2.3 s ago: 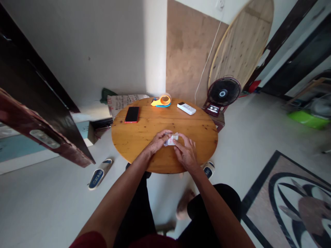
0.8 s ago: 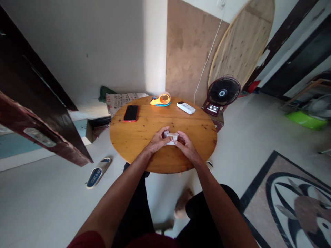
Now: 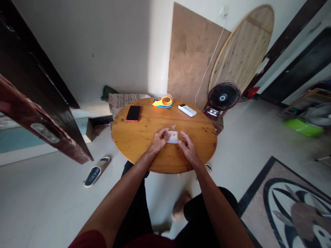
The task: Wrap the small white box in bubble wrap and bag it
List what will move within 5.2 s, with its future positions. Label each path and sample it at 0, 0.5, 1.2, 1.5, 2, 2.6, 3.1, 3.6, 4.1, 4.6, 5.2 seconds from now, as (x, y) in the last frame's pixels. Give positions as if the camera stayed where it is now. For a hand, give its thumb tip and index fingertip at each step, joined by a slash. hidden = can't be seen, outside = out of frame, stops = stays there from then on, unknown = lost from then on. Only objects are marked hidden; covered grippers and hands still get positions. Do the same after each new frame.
right hand: (180, 141)/(180, 133) (179, 133)/(179, 129) (175, 128)/(174, 128) (175, 130)/(173, 131) (176, 131)/(173, 133) (175, 135)/(172, 134) (179, 133)/(176, 133) (178, 133)/(176, 134) (178, 133)/(175, 131) (177, 132)/(174, 133) (175, 135)/(173, 134)

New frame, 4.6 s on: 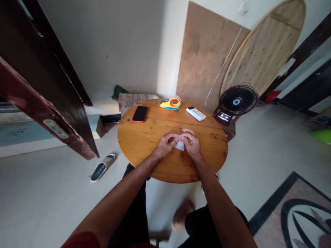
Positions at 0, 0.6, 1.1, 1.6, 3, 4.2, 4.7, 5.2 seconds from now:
left hand: (180, 140)/(179, 138) (178, 140)/(179, 137) (178, 141)/(180, 138) (177, 138)/(177, 135) (178, 142)/(179, 138) (179, 142)/(179, 139) (179, 142)/(179, 139) (173, 138)/(173, 137)
right hand: (183, 137)/(180, 138) (181, 140)/(178, 139) (182, 140)/(179, 140) (190, 136)/(188, 136) (183, 133)/(182, 134) (182, 140)/(178, 139) (190, 136)/(188, 137) (185, 136)/(185, 132)

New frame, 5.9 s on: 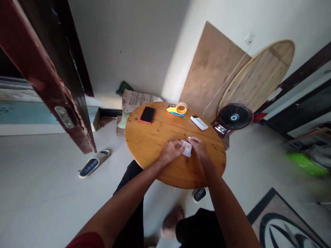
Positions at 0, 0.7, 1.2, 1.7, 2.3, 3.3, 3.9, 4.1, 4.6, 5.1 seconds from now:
left hand: (183, 147)/(182, 146) (182, 144)/(179, 138) (185, 145)/(182, 141) (174, 141)/(175, 141) (176, 141)/(176, 143) (176, 144)/(178, 137) (188, 157)/(188, 158) (181, 193)/(184, 185) (171, 144)/(169, 134) (169, 140)/(169, 132)
right hand: (188, 139)/(187, 140) (199, 123)/(198, 124) (198, 142)/(197, 142) (200, 146)/(198, 148) stops

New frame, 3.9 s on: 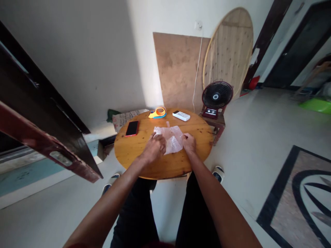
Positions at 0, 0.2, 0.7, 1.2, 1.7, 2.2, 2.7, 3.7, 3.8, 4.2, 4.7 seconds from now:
small white box: (170, 144) (170, 144) (170, 144) (170, 144) (170, 144) (170, 144) (170, 134) (194, 134) stops
pink bubble wrap sheet: (170, 139) (166, 147) (167, 145) (167, 144) (167, 142) (167, 143) (165, 142) (162, 143) (163, 141) stops
left hand: (166, 149)/(168, 150) (167, 181)/(169, 174) (153, 144)/(150, 136) (153, 142)/(152, 135) stops
right hand: (183, 136)/(181, 136) (183, 136)/(181, 136) (183, 136)/(182, 136) (183, 135)/(181, 136) (182, 131)/(181, 133) (176, 134)/(177, 129) (174, 132)/(176, 130) (156, 134)/(157, 130) (161, 131)/(163, 127) (172, 141)/(173, 137) (171, 142)/(172, 136)

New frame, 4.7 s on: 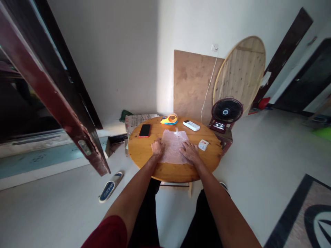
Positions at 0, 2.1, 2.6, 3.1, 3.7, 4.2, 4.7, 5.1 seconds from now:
small white box: (203, 145) (203, 145) (203, 145) (203, 145) (203, 145) (189, 143) (172, 140) (178, 146)
right hand: (181, 149)/(182, 144) (181, 148)/(182, 144) (182, 148)/(182, 144) (182, 149)/(183, 143) (190, 145)/(190, 139) unknown

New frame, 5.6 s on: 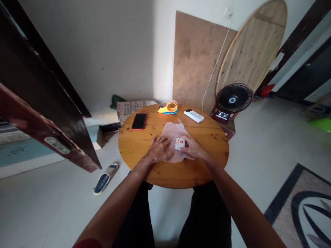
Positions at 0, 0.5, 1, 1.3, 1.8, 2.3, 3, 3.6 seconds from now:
small white box: (179, 144) (179, 141) (180, 141) (180, 142) (182, 141) (182, 140) (187, 138) (183, 143)
pink bubble wrap sheet: (175, 143) (176, 143) (176, 144) (175, 144) (177, 144) (177, 143) (179, 137) (180, 138)
left hand: (173, 153)/(171, 142) (173, 153)/(171, 143) (173, 153)/(171, 142) (167, 146)/(167, 142) (172, 160)/(175, 159) (173, 158)/(175, 159) (180, 139)/(176, 138) (181, 140)/(177, 141)
right hand: (181, 149)/(178, 141) (180, 146)/(179, 134) (180, 146)/(180, 134) (184, 145)/(182, 135) (184, 143)/(181, 135) (182, 145)/(179, 138) (188, 138)/(187, 136) (189, 141)/(189, 143)

